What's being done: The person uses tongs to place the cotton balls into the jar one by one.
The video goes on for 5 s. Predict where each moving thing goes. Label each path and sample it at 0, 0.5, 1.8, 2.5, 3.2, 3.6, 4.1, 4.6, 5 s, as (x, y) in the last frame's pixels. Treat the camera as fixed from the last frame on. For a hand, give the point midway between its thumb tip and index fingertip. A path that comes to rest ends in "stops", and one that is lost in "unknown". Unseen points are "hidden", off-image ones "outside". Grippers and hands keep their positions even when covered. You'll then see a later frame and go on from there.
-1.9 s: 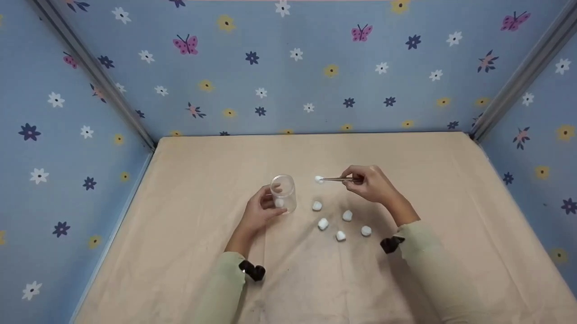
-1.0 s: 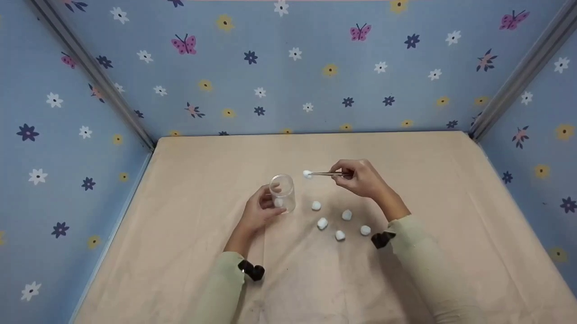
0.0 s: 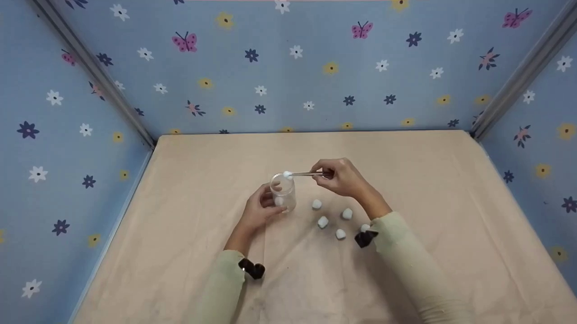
metal tongs: (310, 174) (305, 175) (306, 175) (312, 174) (323, 177) (331, 179) (341, 184) (351, 190) (357, 196)
white cotton ball: (288, 175) (282, 176) (290, 201) stops
right hand: (306, 172) (301, 173) (300, 173) (305, 172) (316, 175) (325, 177) (335, 182) (344, 188) (352, 194)

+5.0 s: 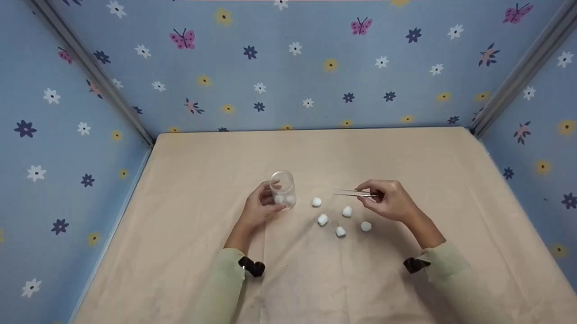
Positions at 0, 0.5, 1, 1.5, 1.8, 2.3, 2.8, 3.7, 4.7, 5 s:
metal tongs: (357, 193) (365, 200) (372, 207) (379, 212) (384, 215) (387, 216) stops
right hand: (352, 191) (361, 198) (367, 205) (375, 209) (380, 213) (382, 215) (383, 219) stops

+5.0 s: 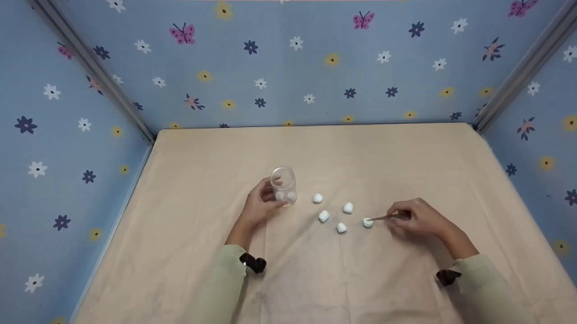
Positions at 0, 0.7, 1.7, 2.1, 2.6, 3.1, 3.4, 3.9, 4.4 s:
metal tongs: (389, 216) (388, 208) (386, 193) (385, 189) (382, 185) (377, 181) (374, 180) (367, 176) (358, 174)
white cotton ball: (368, 221) (367, 212) (364, 195) (363, 189) (361, 185) (354, 181) (352, 179) (344, 175) (335, 173)
right hand: (382, 216) (382, 207) (380, 192) (378, 188) (375, 184) (370, 180) (367, 178) (359, 174) (351, 172)

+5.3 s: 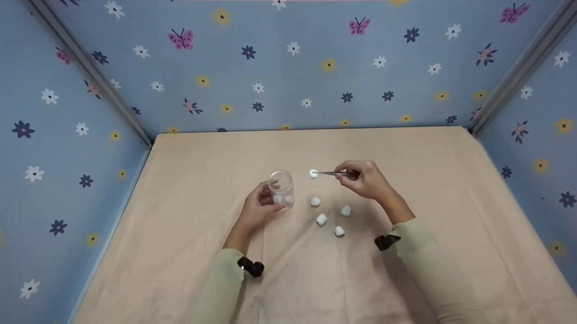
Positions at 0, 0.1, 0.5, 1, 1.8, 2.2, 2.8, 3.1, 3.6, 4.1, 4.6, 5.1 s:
metal tongs: (335, 174) (334, 173) (324, 171) (313, 173) (305, 172) (303, 174) (306, 174) (310, 174) (320, 175) (332, 175) (344, 175) (353, 177)
white cotton ball: (314, 173) (311, 173) (302, 171) (292, 173) (284, 173) (282, 181) (285, 181) (286, 178) (283, 193) stops
right hand: (329, 171) (327, 171) (318, 169) (307, 170) (299, 171) (299, 172) (302, 172) (307, 172) (315, 173) (326, 173) (338, 174) (347, 176)

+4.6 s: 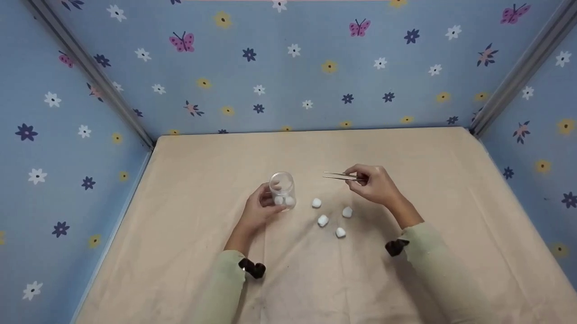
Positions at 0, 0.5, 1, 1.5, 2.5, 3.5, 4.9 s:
metal tongs: (345, 176) (354, 178) (360, 184) (362, 194) (365, 207) (366, 209) (367, 202)
right hand: (339, 175) (348, 178) (353, 182) (357, 191) (360, 205) (360, 208) (362, 201)

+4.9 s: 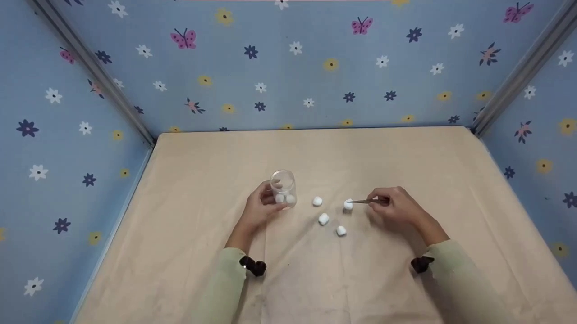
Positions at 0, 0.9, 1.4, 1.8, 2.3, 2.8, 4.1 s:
metal tongs: (368, 201) (368, 186) (367, 184) (364, 180) (356, 177) (348, 173) (319, 170)
white cotton ball: (348, 204) (347, 187) (346, 186) (342, 182) (334, 178) (326, 175) (298, 171)
right hand: (363, 200) (362, 184) (361, 182) (357, 179) (349, 175) (341, 171) (314, 168)

